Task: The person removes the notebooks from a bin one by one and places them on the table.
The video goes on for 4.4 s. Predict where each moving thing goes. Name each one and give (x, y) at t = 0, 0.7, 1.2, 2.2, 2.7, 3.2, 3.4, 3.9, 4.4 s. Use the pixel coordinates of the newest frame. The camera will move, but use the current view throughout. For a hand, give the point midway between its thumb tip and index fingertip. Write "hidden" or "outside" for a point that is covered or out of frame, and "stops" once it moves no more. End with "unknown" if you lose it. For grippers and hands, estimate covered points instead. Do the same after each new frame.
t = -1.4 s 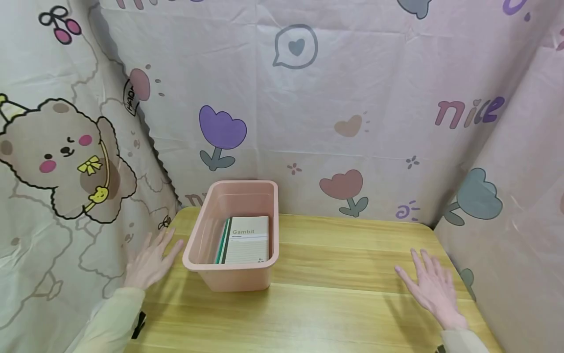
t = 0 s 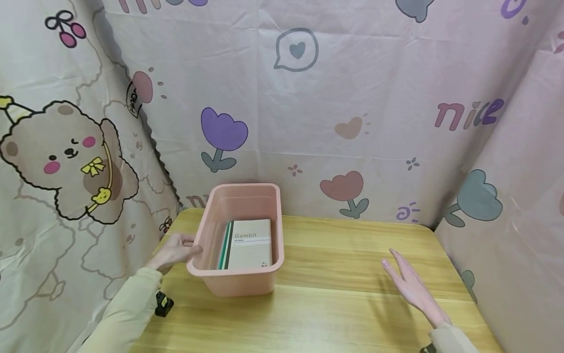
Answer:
pink plastic bin: (238, 239) (254, 254) (263, 262) (270, 271) stops
beige notebook with brown spine: (248, 246) (248, 246) (248, 246) (248, 246) (248, 246) (248, 246) (248, 246) (248, 246) (263, 280)
left hand: (193, 249) (206, 269) (213, 277) (219, 286) stops
right hand: (386, 258) (374, 254) (358, 241) (277, 216) (261, 222) unknown

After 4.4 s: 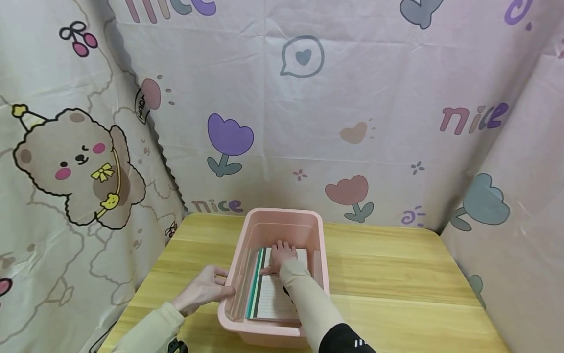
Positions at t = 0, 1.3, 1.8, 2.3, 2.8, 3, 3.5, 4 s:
beige notebook with brown spine: (282, 283) (280, 282) (284, 278) (287, 267) (286, 248) (290, 236) (324, 213) (372, 224)
right hand: (261, 264) (255, 257) (258, 253) (256, 240) (254, 220) (257, 206) (290, 184) (339, 194)

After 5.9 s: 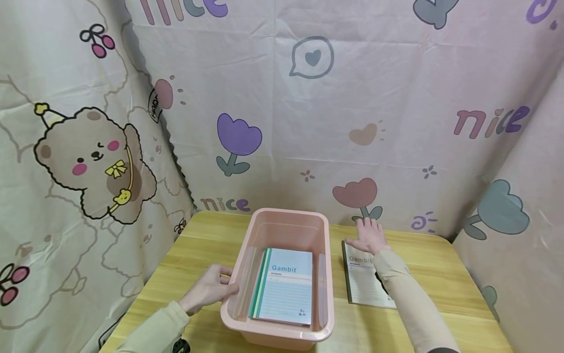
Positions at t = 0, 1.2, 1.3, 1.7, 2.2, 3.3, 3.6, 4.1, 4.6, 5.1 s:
right hand: (348, 234) (325, 207) (319, 205) (290, 208) (266, 223) (264, 258) stops

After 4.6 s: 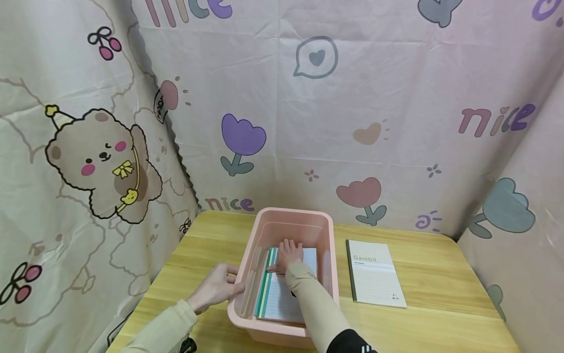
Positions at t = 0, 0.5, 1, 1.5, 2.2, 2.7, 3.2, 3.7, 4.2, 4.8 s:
light blue notebook: (289, 284) (289, 282) (288, 280) (289, 278) (293, 272) (294, 256) (306, 222) (392, 229) (444, 271) (432, 285)
right hand: (269, 261) (267, 261) (266, 259) (266, 255) (268, 246) (265, 229) (275, 195) (359, 204) (410, 245) (408, 240)

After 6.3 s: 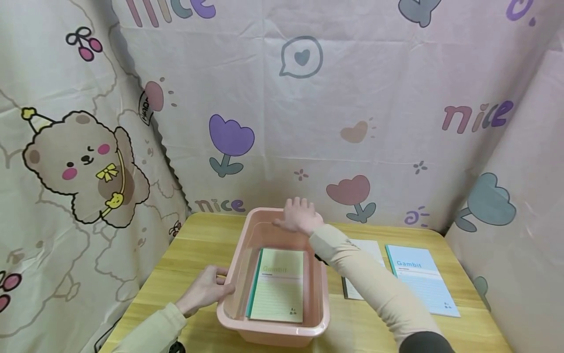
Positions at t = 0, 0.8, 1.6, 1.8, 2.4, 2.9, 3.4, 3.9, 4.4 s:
right hand: (276, 216) (259, 249) (262, 263) (262, 263) (260, 265) stops

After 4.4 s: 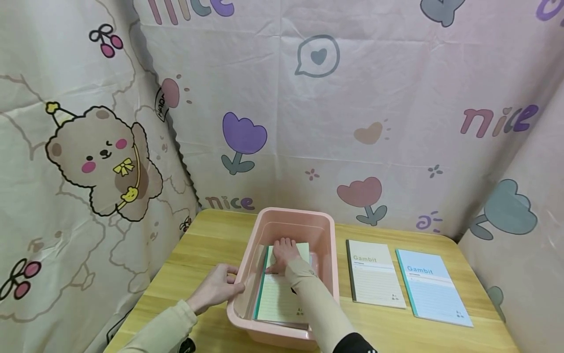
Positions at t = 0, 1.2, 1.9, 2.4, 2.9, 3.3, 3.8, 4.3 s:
light green notebook: (284, 282) (297, 234) (404, 274) (400, 316) (388, 317) stops
right hand: (265, 262) (268, 204) (370, 239) (365, 278) (355, 281) (353, 269) (319, 230) (272, 231)

